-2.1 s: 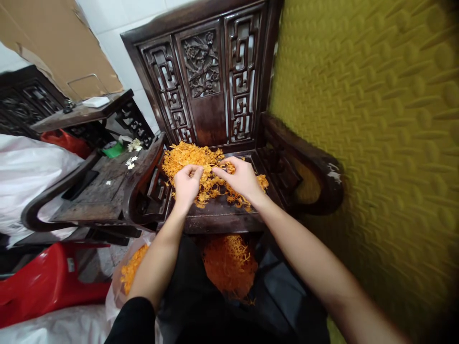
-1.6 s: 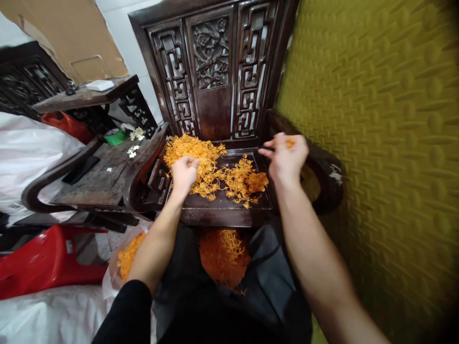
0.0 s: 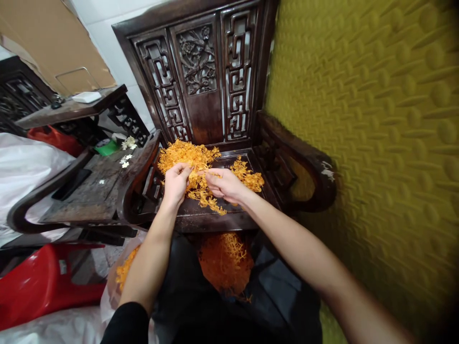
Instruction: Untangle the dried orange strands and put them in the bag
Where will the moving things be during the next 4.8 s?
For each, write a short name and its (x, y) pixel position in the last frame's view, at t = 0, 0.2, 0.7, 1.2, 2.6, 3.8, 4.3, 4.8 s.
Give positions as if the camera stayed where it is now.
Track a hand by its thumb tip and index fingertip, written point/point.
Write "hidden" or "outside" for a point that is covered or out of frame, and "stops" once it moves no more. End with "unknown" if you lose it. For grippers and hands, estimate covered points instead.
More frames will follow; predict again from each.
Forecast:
branched orange sprig: (201, 185) (188, 176) (209, 182) (203, 181) (208, 180) (201, 182) (221, 199) (217, 180)
handful of small orange strands: (217, 181) (216, 183) (234, 169) (245, 166) (226, 170) (217, 186) hidden hidden
left hand: (192, 164)/(190, 171) (178, 162)/(179, 166) (204, 175)/(204, 179) (195, 170)/(194, 174) (208, 166)/(208, 170) (187, 155)/(191, 158) (208, 186)/(208, 174) (207, 172)/(203, 171)
right hand: (206, 174)/(204, 180) (202, 191)/(213, 196) (220, 170)/(216, 162) (230, 159)/(230, 159) (214, 169)/(220, 173) (203, 191)/(204, 192) (220, 185)/(226, 189) (221, 176)/(224, 181)

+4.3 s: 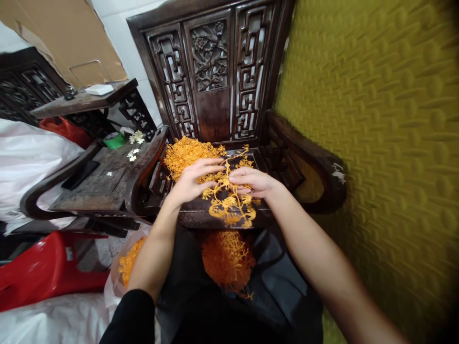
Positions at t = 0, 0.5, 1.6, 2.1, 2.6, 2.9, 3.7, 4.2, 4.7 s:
branched orange sprig: (229, 194) (225, 175) (216, 166) (219, 170) (216, 170) (216, 166) (205, 155) (218, 162) (223, 164)
left hand: (217, 181)/(217, 168) (217, 166)/(212, 166) (218, 166)/(209, 164) (216, 164)/(211, 165) (212, 161)/(207, 165) (210, 165)/(204, 165) (197, 158)/(192, 163) (210, 163)/(206, 166) (220, 163)/(215, 167)
right hand: (229, 180)/(234, 185) (229, 171)/(232, 178) (226, 161)/(228, 166) (224, 160)/(224, 168) (218, 161)/(216, 163) (235, 149)/(232, 156) (245, 146)/(245, 157) (244, 145)/(236, 147) (246, 141)/(246, 149)

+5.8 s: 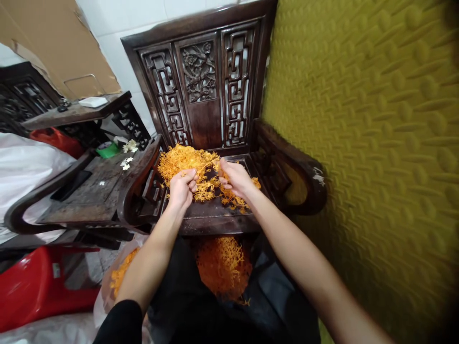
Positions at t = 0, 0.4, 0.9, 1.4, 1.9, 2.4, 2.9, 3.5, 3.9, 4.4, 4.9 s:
branched orange sprig: (205, 172) (203, 172) (205, 180) (199, 190) (202, 186) (204, 174) (208, 182) (212, 183) (204, 181) (208, 187) (214, 188)
handful of small orange strands: (222, 174) (226, 167) (239, 167) (269, 144) (238, 170) (231, 178) (221, 180) (226, 174) (257, 168) (224, 176) (223, 176)
left hand: (196, 171)/(193, 173) (198, 167)/(193, 170) (200, 175)/(195, 177) (202, 179)/(195, 181) (201, 176)/(197, 179) (200, 173)/(197, 174) (208, 174)/(205, 177) (213, 181)/(207, 171) (202, 175)/(198, 165) (211, 179)/(190, 155) (220, 184)/(199, 156)
right hand: (218, 160)/(215, 166) (216, 161)/(215, 166) (233, 159)/(229, 153) (261, 143)/(258, 152) (234, 158)/(234, 164) (226, 165)/(223, 161) (208, 177)/(206, 173) (216, 164)/(221, 171) (253, 158)/(254, 157) (212, 176)/(211, 168) (213, 175)/(214, 176)

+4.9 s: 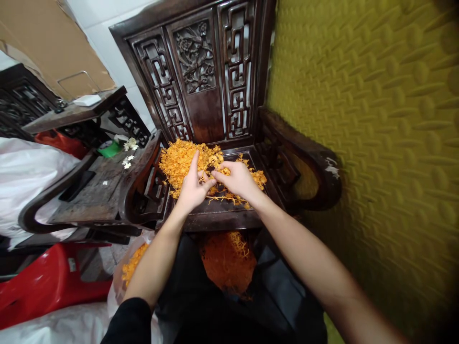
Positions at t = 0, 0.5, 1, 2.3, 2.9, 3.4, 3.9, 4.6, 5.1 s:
branched orange sprig: (215, 184) (202, 184) (206, 188) (209, 191) (207, 191) (194, 183) (205, 185) (200, 189) (212, 199)
handful of small orange strands: (224, 172) (269, 143) (243, 170) (233, 170) (230, 173) (252, 159) (226, 168) (275, 144) (232, 174)
left hand: (221, 181)/(198, 151) (202, 172)/(186, 152) (202, 180)/(200, 162) (201, 175)/(204, 182) (195, 174)/(199, 181) (182, 166)/(184, 176) (196, 171)/(196, 181) (196, 174)/(196, 184) (216, 185)/(204, 198)
right hand: (214, 171)/(215, 172) (258, 136)/(259, 143) (236, 150)/(231, 152) (223, 164)/(226, 168) (219, 173)/(216, 172) (240, 149)/(245, 154) (214, 165)/(214, 165) (267, 132)/(259, 142) (214, 174)/(217, 176)

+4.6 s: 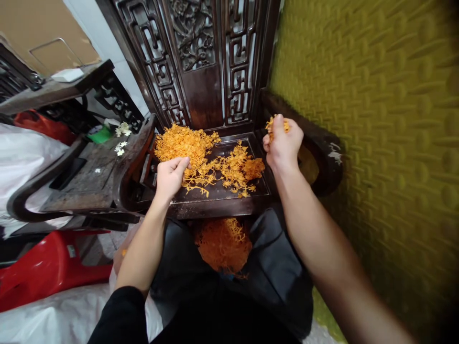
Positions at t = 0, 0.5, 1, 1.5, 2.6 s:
branched orange sprig: (196, 176) (210, 186) (223, 196) (217, 195) (239, 233)
handful of small orange strands: (277, 127) (231, 160) (237, 173) (232, 182) (253, 151)
left hand: (192, 160)/(193, 171) (214, 171)/(201, 185) (227, 206)/(224, 205) (220, 200)/(219, 199) (242, 218)/(242, 214)
right hand: (270, 114)/(260, 125) (212, 160)/(215, 162) (221, 185)/(216, 182) (217, 187)/(214, 188) (246, 148)/(242, 148)

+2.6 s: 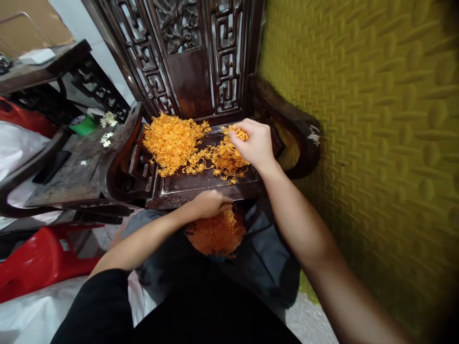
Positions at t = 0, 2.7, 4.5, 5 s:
right hand: (231, 132)/(228, 132) (231, 178)/(234, 175) (205, 187)/(205, 188) (200, 217)/(201, 215)

